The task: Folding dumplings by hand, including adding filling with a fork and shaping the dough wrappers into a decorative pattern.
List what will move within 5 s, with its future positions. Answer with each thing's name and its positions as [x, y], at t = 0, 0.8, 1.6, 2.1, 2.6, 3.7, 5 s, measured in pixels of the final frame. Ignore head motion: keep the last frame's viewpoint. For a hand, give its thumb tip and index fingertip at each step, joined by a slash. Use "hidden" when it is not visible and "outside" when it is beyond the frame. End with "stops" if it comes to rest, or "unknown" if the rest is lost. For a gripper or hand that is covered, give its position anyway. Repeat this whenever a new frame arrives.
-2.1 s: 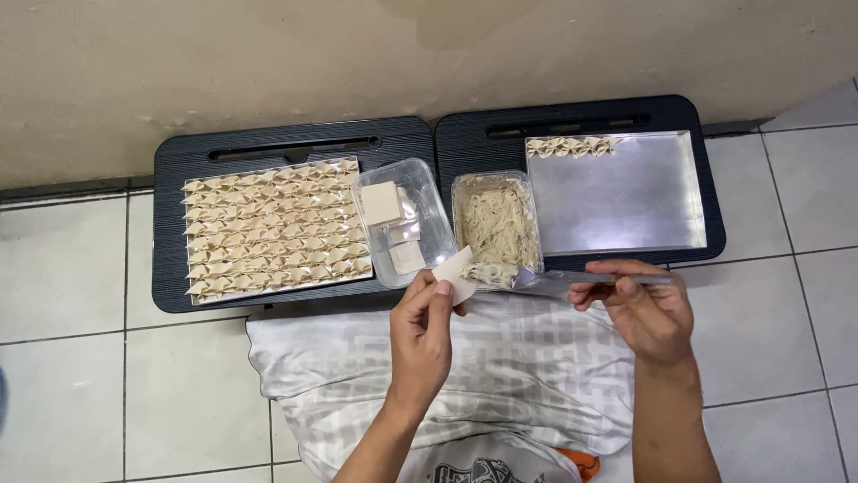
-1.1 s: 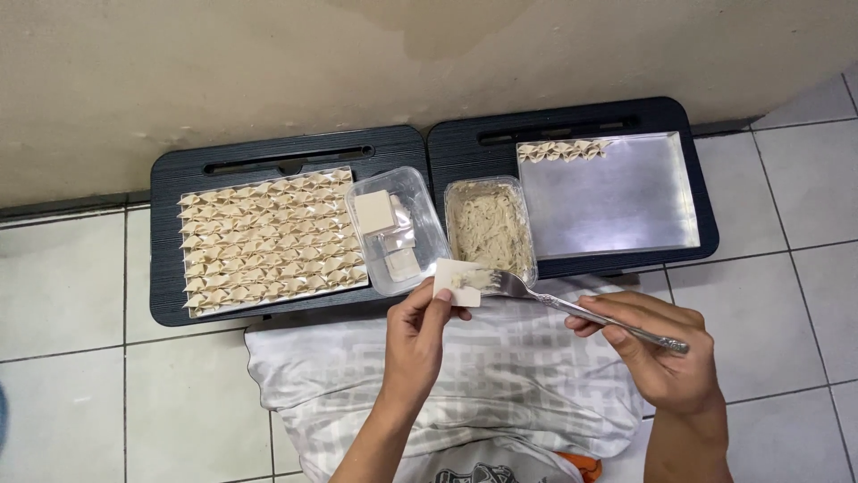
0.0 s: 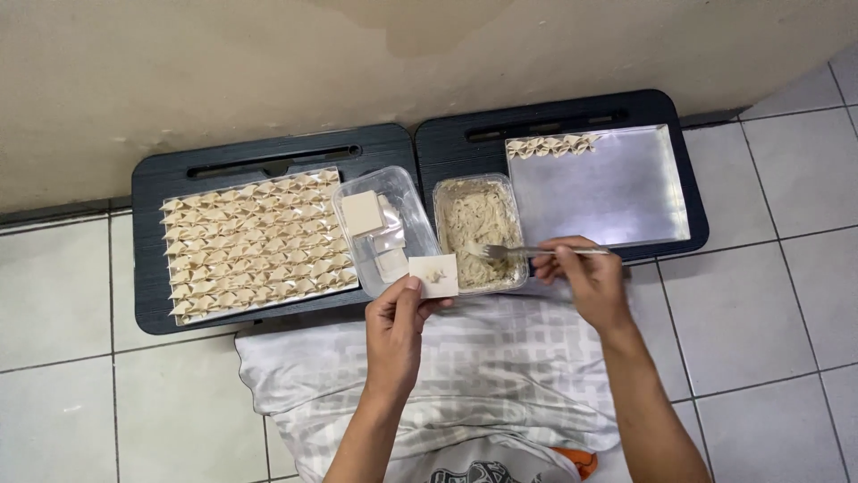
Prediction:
square dumpling wrapper: [433, 276] [445, 280] [443, 286] [450, 288] [450, 294] [453, 296] [456, 296]
left hand: [415, 282]/[439, 272] [426, 285]/[447, 272] [429, 300]/[450, 273] [450, 301]/[460, 285] [450, 300]/[465, 290] [462, 306]/[468, 297] [463, 304]/[465, 301]
right hand: [558, 246]/[542, 245] [476, 318]/[484, 304] [460, 288]/[462, 290] [466, 284]/[471, 291] [470, 286]/[472, 293] [473, 294]/[476, 278] [479, 295]/[481, 276]

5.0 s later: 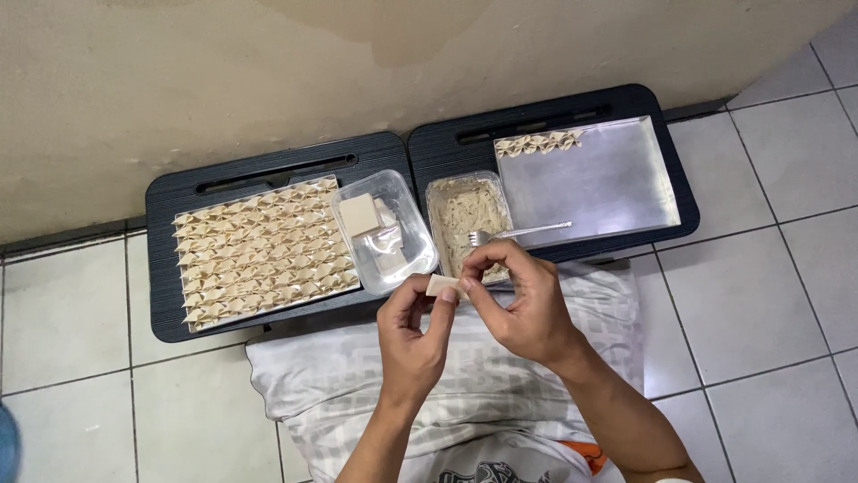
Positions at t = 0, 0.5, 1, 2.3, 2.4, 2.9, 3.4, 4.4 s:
square dumpling wrapper: [446, 287] [449, 287] [444, 290] [445, 286] [447, 286] [450, 285] [455, 284] [462, 305]
left hand: [454, 294]/[456, 292] [456, 302]/[462, 293] [466, 300]/[471, 296] [452, 286]/[453, 288] [451, 284]/[455, 290] [455, 283]/[457, 292] [449, 307]/[441, 297] [456, 326]/[463, 309]
right hand: [467, 285]/[467, 266] [468, 288]/[471, 270] [459, 285]/[457, 267] [461, 279]/[454, 266] [462, 279]/[456, 266] [462, 281]/[456, 265] [472, 280]/[466, 260] [476, 299]/[474, 279]

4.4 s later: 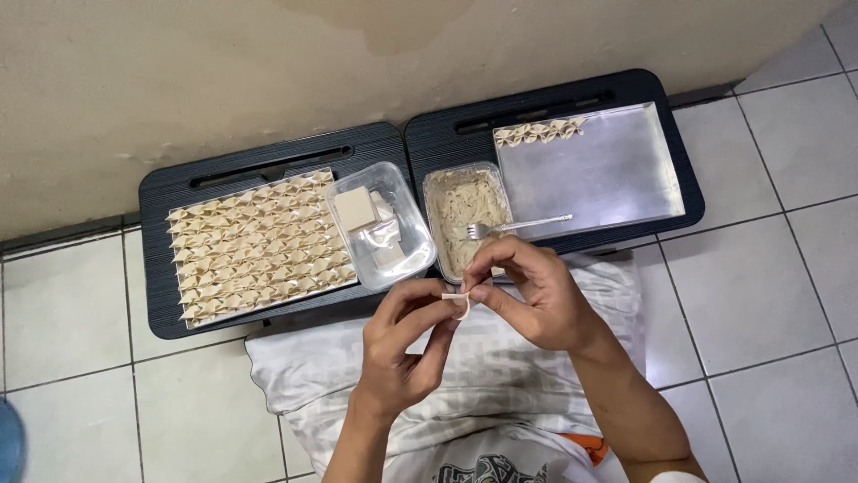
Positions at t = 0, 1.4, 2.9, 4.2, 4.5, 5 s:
square dumpling wrapper: [460, 302] [464, 320] [444, 282] [438, 290] [440, 294] [449, 309]
left hand: [455, 323]/[462, 305] [461, 327]/[447, 317] [440, 297]/[431, 287] [438, 305]/[429, 293] [440, 309]/[431, 301] [448, 325]/[439, 309]
right hand: [475, 295]/[473, 274] [472, 322]/[473, 302] [458, 302]/[470, 290] [474, 313]/[457, 299] [470, 310]/[455, 298] [461, 318]/[464, 309]

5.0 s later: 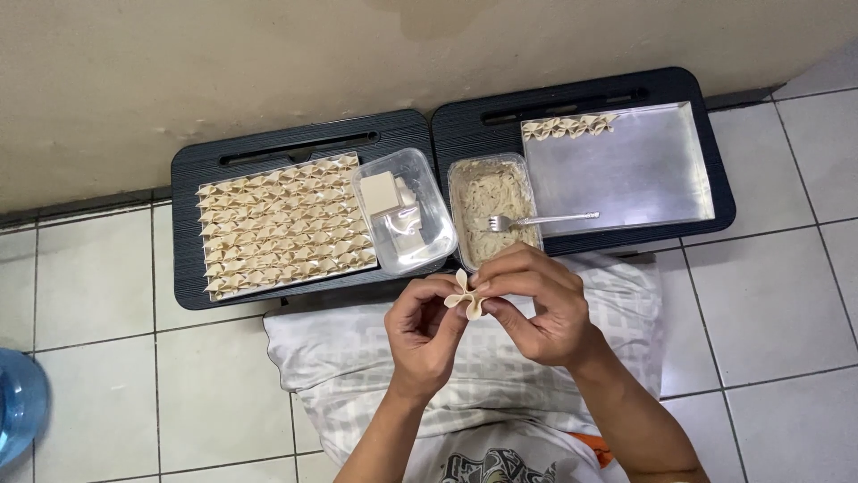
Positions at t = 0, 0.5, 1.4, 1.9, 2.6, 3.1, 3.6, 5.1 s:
square dumpling wrapper: [468, 295] [473, 299] [478, 313] stops
left hand: [465, 312]/[457, 295] [469, 307]/[462, 301] [471, 314]/[469, 307] stops
right hand: [479, 305]/[484, 296] [483, 310]/[494, 282] [484, 314]/[497, 295] [486, 316]/[507, 290] [488, 320]/[514, 286] [486, 324]/[493, 302] [483, 321]/[507, 293] [485, 311]/[506, 307]

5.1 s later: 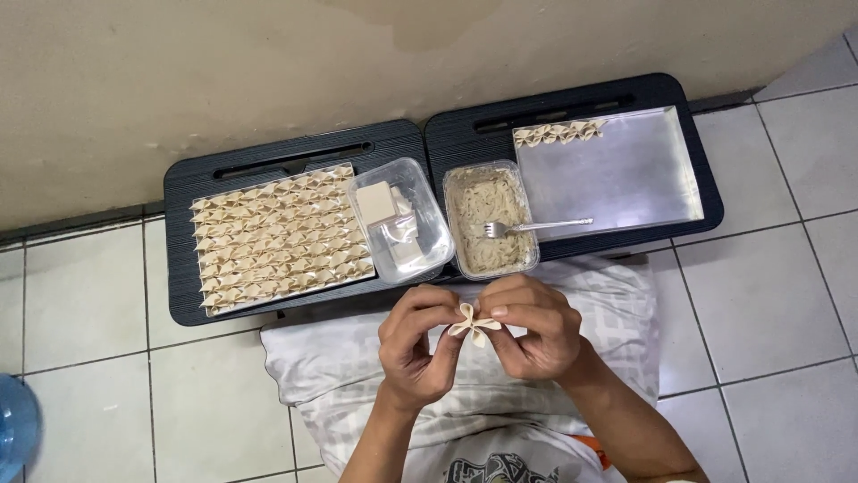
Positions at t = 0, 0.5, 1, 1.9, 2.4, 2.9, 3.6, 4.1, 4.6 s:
square dumpling wrapper: [473, 323] [477, 321] [477, 323] [493, 307] [490, 301] [471, 304] [476, 300] [620, 175] [627, 113]
left hand: [467, 327]/[463, 317] [471, 327]/[467, 317] [470, 329]/[468, 319] [493, 350]/[467, 290] [480, 326]/[478, 291] [470, 320]/[454, 307] [470, 313]/[467, 300] [464, 300]/[473, 290] [485, 277]/[497, 268]
right hand: [482, 317]/[503, 314] [482, 321]/[506, 310] [485, 325]/[507, 311] [497, 315]/[517, 312] [500, 311]/[521, 297] [480, 316]/[506, 303] [491, 296]/[487, 288] [623, 182]/[628, 172] [623, 121]/[622, 116]

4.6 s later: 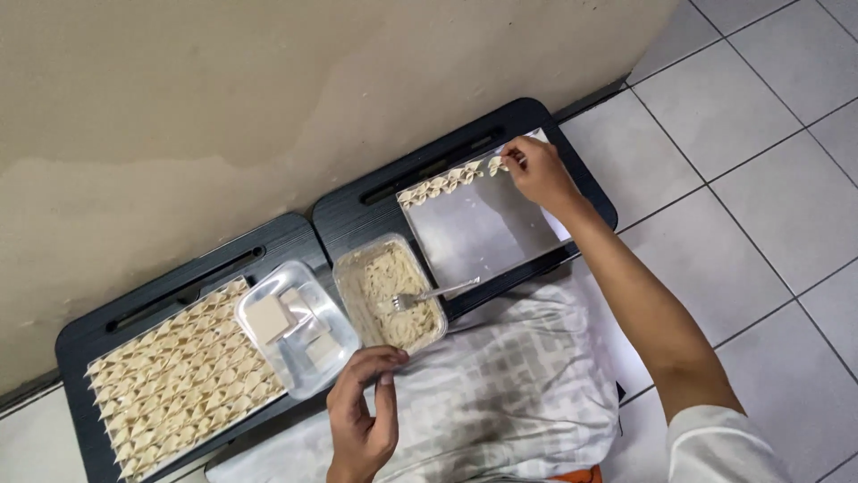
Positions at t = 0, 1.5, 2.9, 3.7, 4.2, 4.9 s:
square dumpling wrapper: [267, 318] [267, 318] [267, 318] [286, 319] [340, 359] [348, 340]
left hand: [390, 379]/[397, 370] [385, 366]/[391, 353] [304, 371]/[298, 353] [293, 373]/[299, 355] [333, 344]/[351, 338] [338, 332]/[355, 320]
right hand: [507, 162]/[505, 157] [500, 153]/[502, 141] [316, 328]/[297, 309] [304, 302]/[308, 297] [365, 373]/[355, 362] [425, 312]/[416, 294]

